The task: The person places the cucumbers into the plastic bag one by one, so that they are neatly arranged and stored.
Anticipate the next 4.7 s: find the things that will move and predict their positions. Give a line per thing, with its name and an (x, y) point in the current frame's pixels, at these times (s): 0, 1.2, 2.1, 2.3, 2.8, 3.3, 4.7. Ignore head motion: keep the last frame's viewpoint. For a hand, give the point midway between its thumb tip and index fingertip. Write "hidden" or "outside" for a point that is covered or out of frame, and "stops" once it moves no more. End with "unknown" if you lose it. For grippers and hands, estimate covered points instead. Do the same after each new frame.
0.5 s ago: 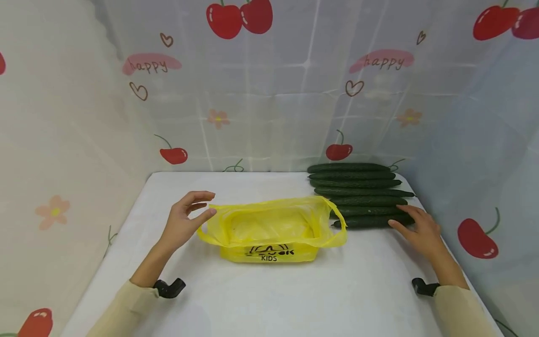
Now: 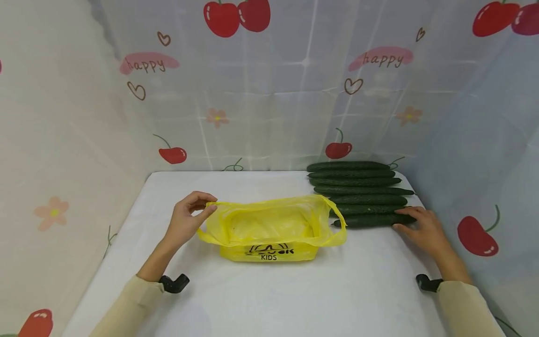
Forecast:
dark green cucumber: (374, 220) (376, 224) (384, 221) (385, 219) (386, 212) (386, 206) (339, 196)
right hand: (397, 220) (399, 227) (405, 225) (407, 224) (412, 219) (411, 213) (365, 201)

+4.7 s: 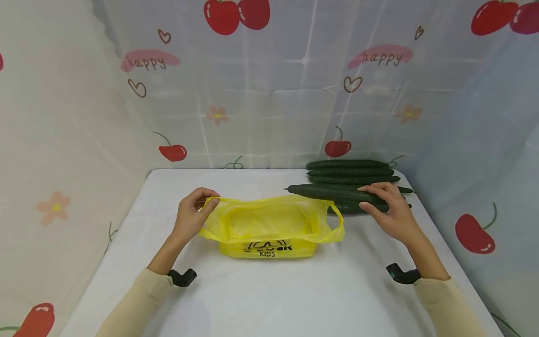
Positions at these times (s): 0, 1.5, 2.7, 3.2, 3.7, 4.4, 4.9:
dark green cucumber: (337, 194) (282, 211) (270, 213) stops
right hand: (363, 199) (294, 210) (287, 211) (288, 210) (295, 210) (324, 200) (359, 200)

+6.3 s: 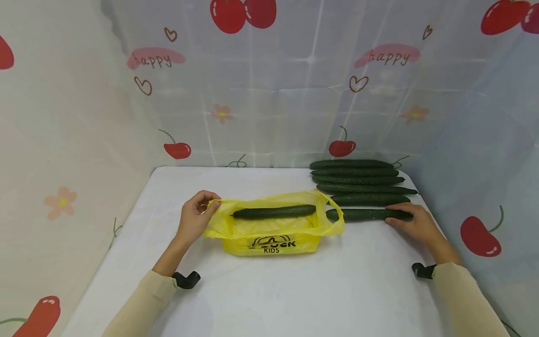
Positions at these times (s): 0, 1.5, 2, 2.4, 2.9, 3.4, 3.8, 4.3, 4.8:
dark green cucumber: (369, 214) (376, 205) (372, 196) (368, 193) (351, 194) (328, 199) (307, 202) (285, 209) (273, 214)
right hand: (388, 214) (402, 210) (401, 204) (395, 198) (376, 197) (355, 199) (334, 201) (313, 205) (297, 209)

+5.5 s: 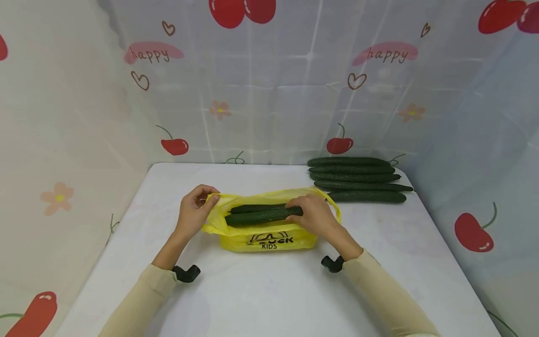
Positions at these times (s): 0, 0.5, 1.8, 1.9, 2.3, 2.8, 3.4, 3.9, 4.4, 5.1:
right hand: (288, 215) (291, 217) (307, 216) (308, 216) (315, 205) (343, 191) (378, 192) (380, 195) (379, 198) (379, 201)

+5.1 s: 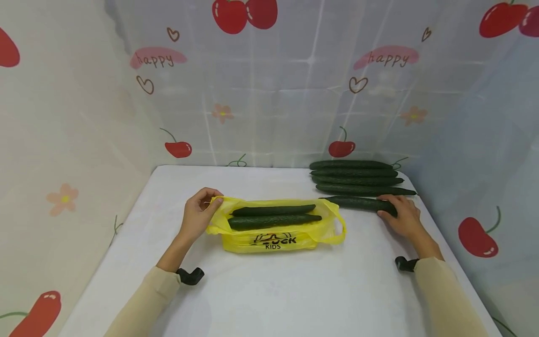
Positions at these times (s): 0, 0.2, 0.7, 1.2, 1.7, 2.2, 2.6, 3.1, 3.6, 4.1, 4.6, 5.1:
dark green cucumber: (360, 203) (360, 203) (361, 197) (357, 194) (337, 196) (313, 207) (296, 212) (282, 216) (271, 219) (269, 227) (276, 227) (277, 227)
right hand: (381, 204) (382, 206) (387, 205) (379, 201) (362, 201) (343, 206) (328, 208) (307, 213) (292, 216) (289, 225) (299, 223) (305, 230)

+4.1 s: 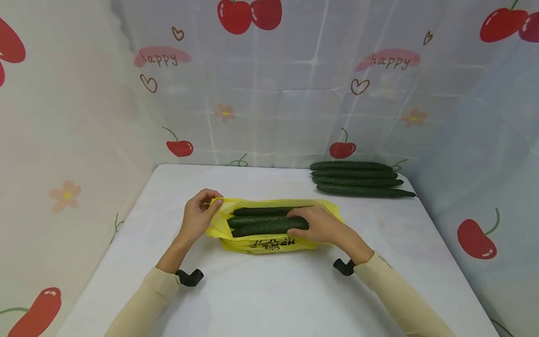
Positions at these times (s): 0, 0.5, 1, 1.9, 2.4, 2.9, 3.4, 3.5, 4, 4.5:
right hand: (290, 224) (300, 223) (306, 230) (321, 204) (348, 195) (367, 193) (380, 190) stops

